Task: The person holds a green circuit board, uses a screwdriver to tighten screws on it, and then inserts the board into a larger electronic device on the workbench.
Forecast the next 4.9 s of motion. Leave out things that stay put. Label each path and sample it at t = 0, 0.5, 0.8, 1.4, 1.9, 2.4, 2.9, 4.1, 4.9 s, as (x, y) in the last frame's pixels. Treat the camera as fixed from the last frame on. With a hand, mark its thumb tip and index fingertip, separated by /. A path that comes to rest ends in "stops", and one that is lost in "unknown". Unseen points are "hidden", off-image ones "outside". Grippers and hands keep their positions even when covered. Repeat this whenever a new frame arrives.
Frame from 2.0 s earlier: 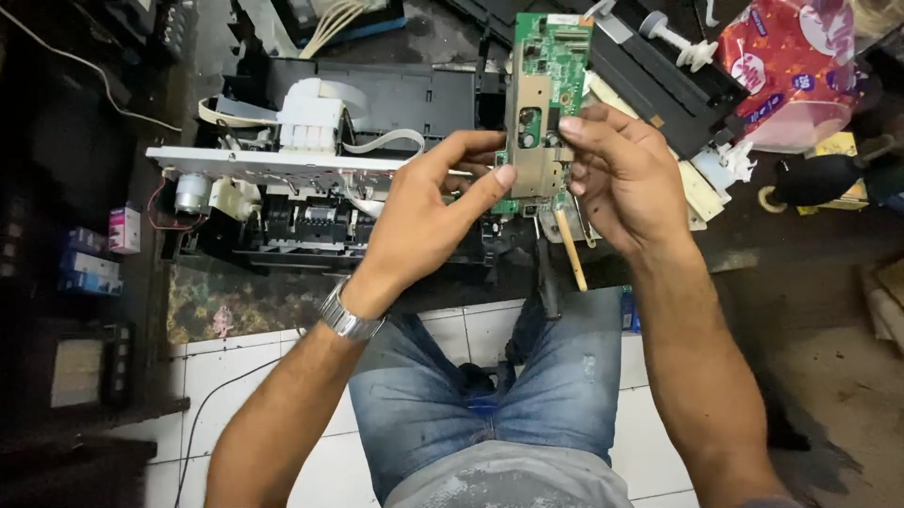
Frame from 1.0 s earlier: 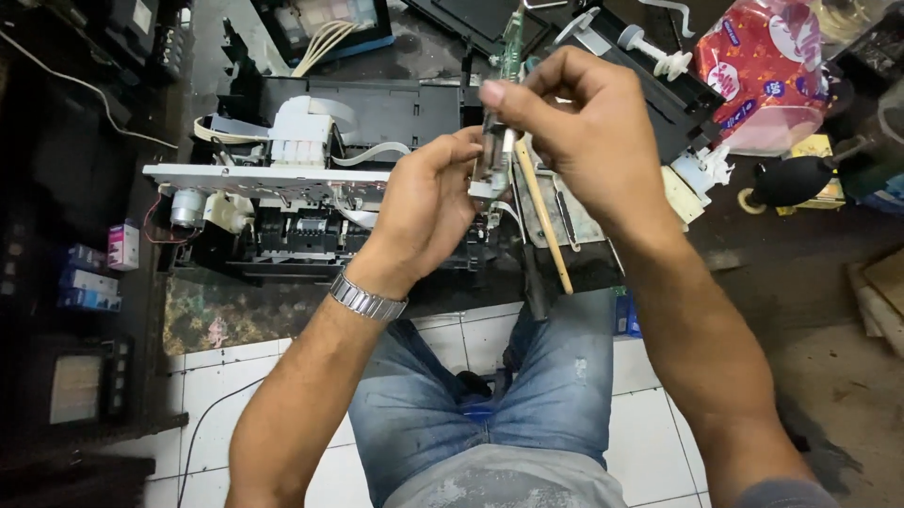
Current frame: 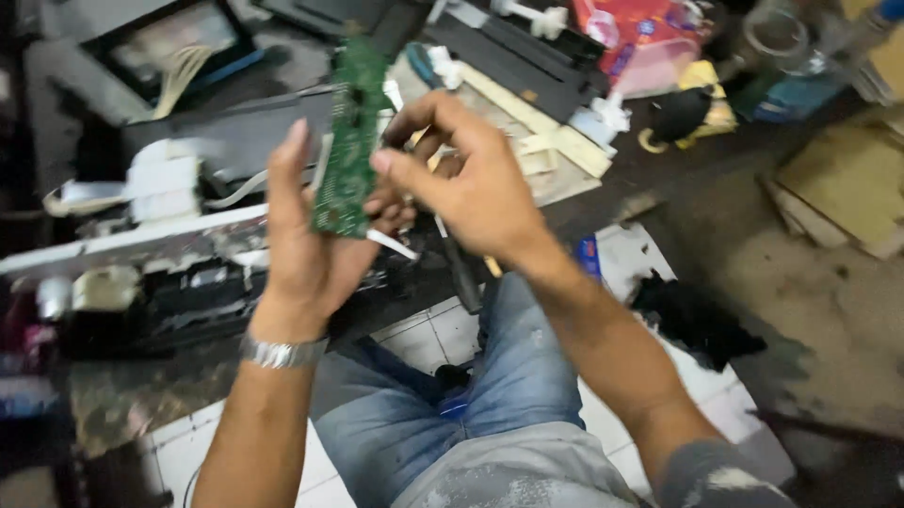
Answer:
green circuit board with metal shield: (350, 138) (378, 124) (408, 120) (384, 143) (381, 145) (379, 149) (342, 140) (388, 140) (481, 147)
short white ribbon cable: (393, 246) (423, 229) (454, 233) hidden hidden hidden (449, 207) (471, 166) hidden
left hand: (298, 126)/(376, 175) (351, 134)/(381, 145) (383, 123)/(435, 123) (384, 148)/(389, 187) (379, 150)/(396, 181) (378, 149)/(394, 180) (322, 145)/(373, 161) (430, 179)/(403, 159) (499, 218)/(445, 181)
right hand: (379, 156)/(391, 142) (552, 274)/(558, 275) (586, 255)/(579, 254) (398, 225)/(412, 236) (404, 228)/(402, 239) (401, 231)/(406, 240) (451, 184)/(446, 190) (458, 168)/(464, 165) (471, 198)/(466, 172)

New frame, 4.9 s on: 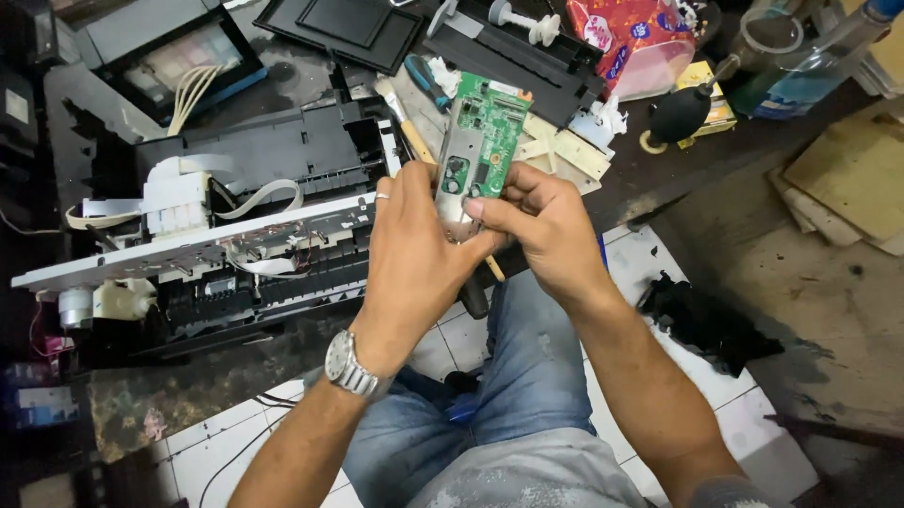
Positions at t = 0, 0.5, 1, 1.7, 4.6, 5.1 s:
green circuit board with metal shield: (477, 155) (462, 225) (452, 240) (459, 232) hidden hidden
left hand: (498, 224)/(444, 189) (431, 254)/(429, 224) (415, 264)/(413, 239) (433, 261)/(424, 235) (336, 447)/(311, 439) (512, 398)/(519, 386)
right hand: (469, 205)/(465, 180) (475, 271)/(460, 225) (479, 304)/(477, 257) (486, 303)/(498, 276) (613, 231)/(609, 225) (658, 319)/(678, 313)

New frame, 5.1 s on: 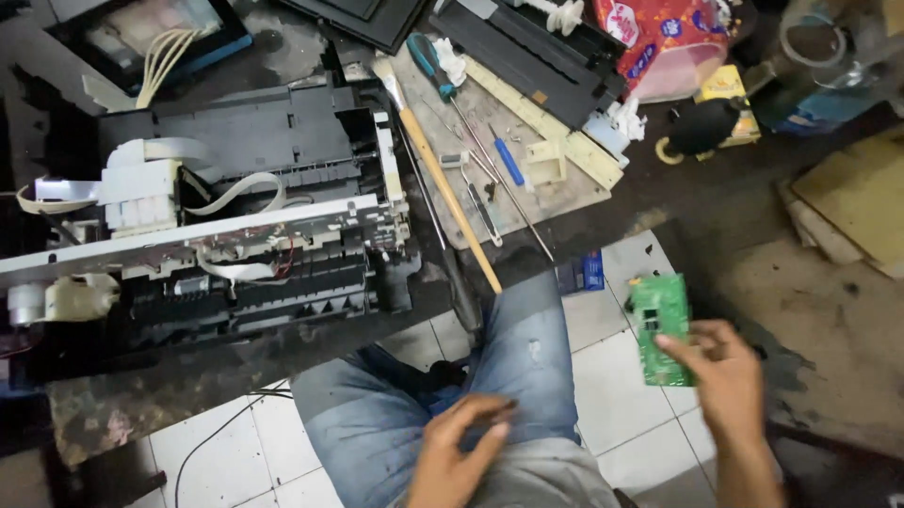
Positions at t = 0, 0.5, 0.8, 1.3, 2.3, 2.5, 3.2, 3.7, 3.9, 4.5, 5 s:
green circuit board with metal shield: (662, 330) (424, 363) (425, 361) (441, 345) (524, 317) (513, 318) (508, 321) (515, 316) (504, 308) (506, 303) (524, 314)
black rubber air blower bulb: (702, 126) (702, 126) (702, 126) (708, 127) (593, 468) (606, 490) (575, 452) (547, 490) (577, 491) (573, 471) (607, 377)
left hand: (506, 421)/(514, 407) (422, 364)/(414, 278) (379, 347)/(414, 282) (441, 340)/(434, 292) (522, 282)/(554, 275) (513, 283)/(538, 270) (452, 287)/(532, 287) (457, 275)/(516, 262) (422, 292)/(499, 247) (414, 279)/(518, 262) (444, 268)/(543, 277)
right hand: (660, 339)/(681, 334) (442, 409)/(448, 378) (631, 306)/(669, 284) (686, 122)/(744, 93) (553, 432)/(562, 445) (561, 444)/(567, 460) (525, 393)/(540, 413) (490, 437)/(500, 455) (534, 434)/(532, 457) (533, 429)/(539, 446) (579, 347)/(577, 328)

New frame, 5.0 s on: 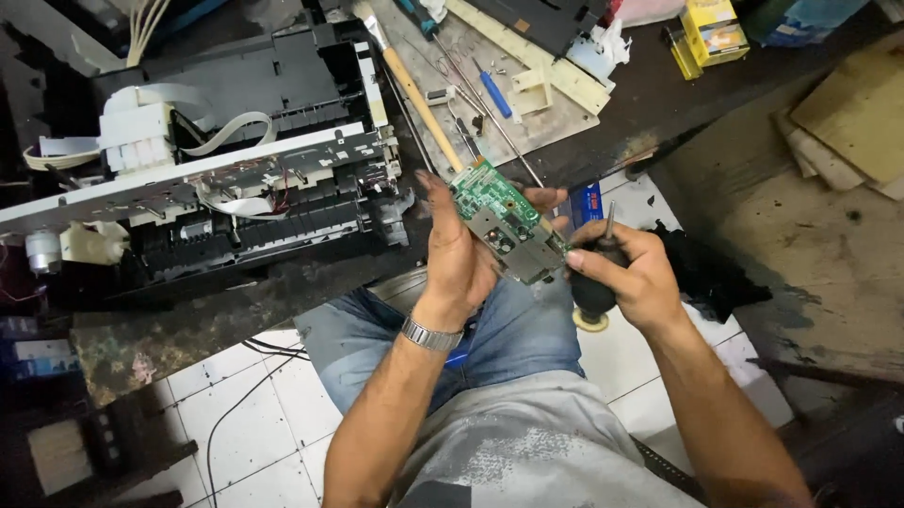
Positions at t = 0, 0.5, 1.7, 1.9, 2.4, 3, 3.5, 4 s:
green circuit board with metal shield: (510, 223) (526, 208) (478, 211) (464, 222) (458, 219) (429, 204) (453, 208) (464, 235)
black rubber air blower bulb: (595, 282) (585, 294) (559, 341) (640, 209) (666, 35) stops
left hand: (430, 183)/(526, 186) (491, 200)/(454, 179) (438, 203)/(502, 178) (428, 217)/(488, 192) (443, 223)/(452, 198) (435, 206)/(449, 152) (476, 215)/(465, 183) (503, 236)/(488, 234)
right hand: (568, 259)/(566, 243) (591, 260)/(588, 252) (517, 293)/(542, 315) (647, 156)/(629, 169) (673, 0)/outside (510, 257)/(508, 231) (528, 212)/(528, 200) (555, 226)/(542, 196)

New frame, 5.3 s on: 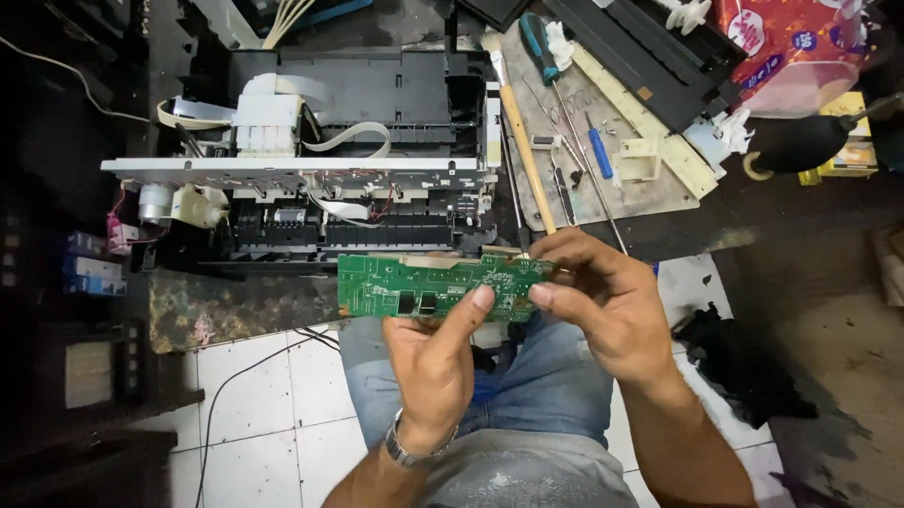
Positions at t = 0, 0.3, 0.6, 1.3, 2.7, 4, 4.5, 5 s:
green circuit board with metal shield: (444, 286) (450, 285) (382, 293) (382, 266) (410, 217) (427, 230) (435, 229) (454, 226)
short white ribbon cable: (571, 155) (571, 155) (571, 155) hidden (575, 161) (543, 253) (537, 251) (534, 248)
left hand: (489, 288)/(475, 288) (500, 289)/(494, 281) (446, 284)/(428, 341) (442, 265)/(405, 354) (476, 245)/(394, 307) (487, 267)/(424, 326) (485, 267)/(456, 283) (491, 267)/(463, 229)
right hand: (536, 291)/(540, 273) (543, 288)/(540, 270) (622, 203)/(623, 199) (541, 185)/(558, 167) (586, 191)/(592, 167) (552, 252)/(548, 257) (527, 253)/(549, 263) (524, 251)/(545, 259)

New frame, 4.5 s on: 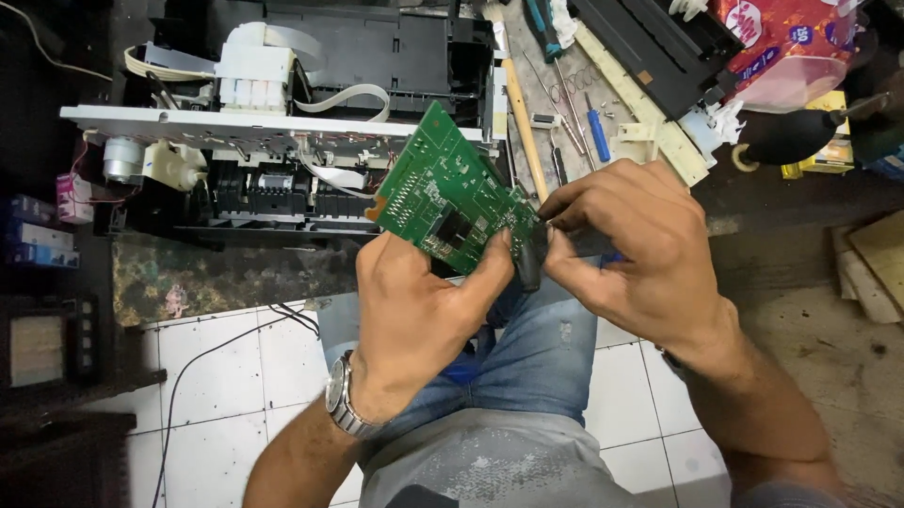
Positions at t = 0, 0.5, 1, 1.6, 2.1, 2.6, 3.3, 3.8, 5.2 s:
green circuit board with metal shield: (452, 193) (474, 190) (489, 186) (502, 185) (488, 177) (489, 158) (495, 158) (496, 163) (459, 222)
short white ribbon cable: (545, 226) (541, 222) hidden hidden hidden (540, 222) hidden hidden (529, 190)
left hand: (503, 236)/(471, 252) (510, 236)/(484, 193) (513, 225)/(488, 178) (516, 219)/(496, 172) (504, 221)/(476, 202) (505, 210)/(476, 165) (509, 212)/(476, 175) (504, 213)/(478, 187) (509, 231)/(484, 144)
right hand: (545, 224)/(568, 235) (541, 222)/(562, 230) (544, 221)/(560, 224) (534, 219)/(549, 213) (529, 222)/(539, 213) (533, 235)/(540, 213) (536, 215)/(549, 213) (530, 219)/(545, 214) (538, 232)/(546, 200)

